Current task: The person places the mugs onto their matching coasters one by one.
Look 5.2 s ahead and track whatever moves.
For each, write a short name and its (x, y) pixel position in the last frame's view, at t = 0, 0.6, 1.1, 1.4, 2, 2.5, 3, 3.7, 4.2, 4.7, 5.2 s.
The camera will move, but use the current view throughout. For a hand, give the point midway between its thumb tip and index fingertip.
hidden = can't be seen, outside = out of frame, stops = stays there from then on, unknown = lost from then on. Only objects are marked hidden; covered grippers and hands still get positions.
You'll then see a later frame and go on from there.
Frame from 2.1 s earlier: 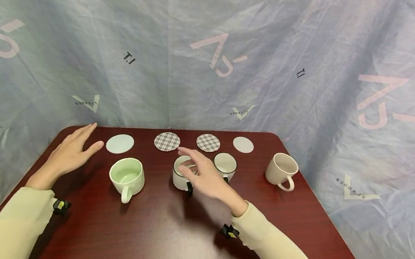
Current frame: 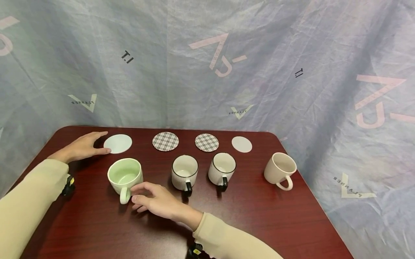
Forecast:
light green mug: (126, 178) (126, 178) (126, 178) (126, 178) (126, 178) (125, 178) (125, 178) (126, 178) (126, 176) (125, 169) (125, 158)
right hand: (130, 196) (127, 197) (124, 198) (123, 197) (121, 198) (119, 196) (118, 195) (118, 195) (120, 194) (120, 186) (120, 174)

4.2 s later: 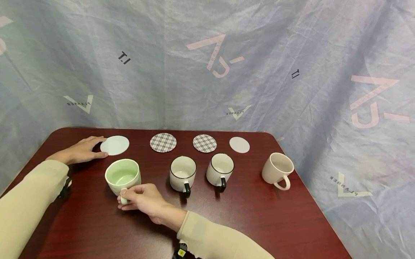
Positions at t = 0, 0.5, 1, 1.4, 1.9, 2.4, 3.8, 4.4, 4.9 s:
light green mug: (123, 178) (122, 171) (122, 159) (123, 151) (123, 143) (121, 139) (117, 134) (115, 135) (113, 135)
right hand: (118, 196) (118, 188) (117, 175) (118, 165) (119, 157) (118, 151) (115, 144) (113, 145) (111, 145)

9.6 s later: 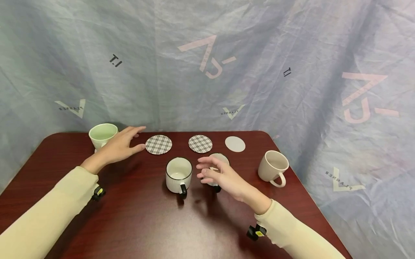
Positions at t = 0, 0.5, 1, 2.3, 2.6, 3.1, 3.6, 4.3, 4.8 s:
white mug with black rim and handle: (179, 176) (179, 176) (179, 176) (179, 176) (179, 176) (179, 176) (178, 176) (178, 174) (176, 165)
left hand: (146, 137) (147, 141) (150, 143) stops
right hand: (201, 166) (195, 176) (192, 186) (185, 192) (185, 191) (181, 192) (180, 193) (182, 190) (182, 181)

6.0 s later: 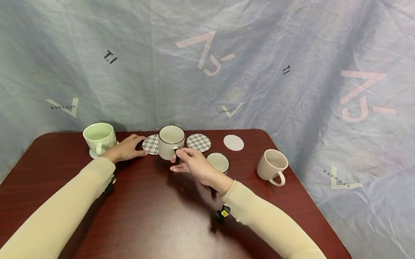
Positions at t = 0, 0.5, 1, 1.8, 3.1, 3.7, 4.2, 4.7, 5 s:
white mug with black rim and handle: (171, 143) (168, 138) (167, 136) (162, 133) (157, 134) stops
right hand: (174, 156) (170, 150) (169, 146) (163, 142) (159, 142) (158, 144) (156, 146) (158, 145) (165, 141)

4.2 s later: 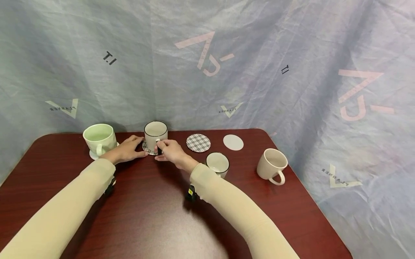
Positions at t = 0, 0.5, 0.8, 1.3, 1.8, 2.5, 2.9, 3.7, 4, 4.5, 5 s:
left hand: (146, 146) (147, 146) (146, 146) (145, 141) (146, 131) (181, 141) (191, 144) stops
right hand: (156, 147) (158, 146) (165, 142) (206, 135) (229, 147) (237, 165) (233, 174) (227, 180) (226, 181) stops

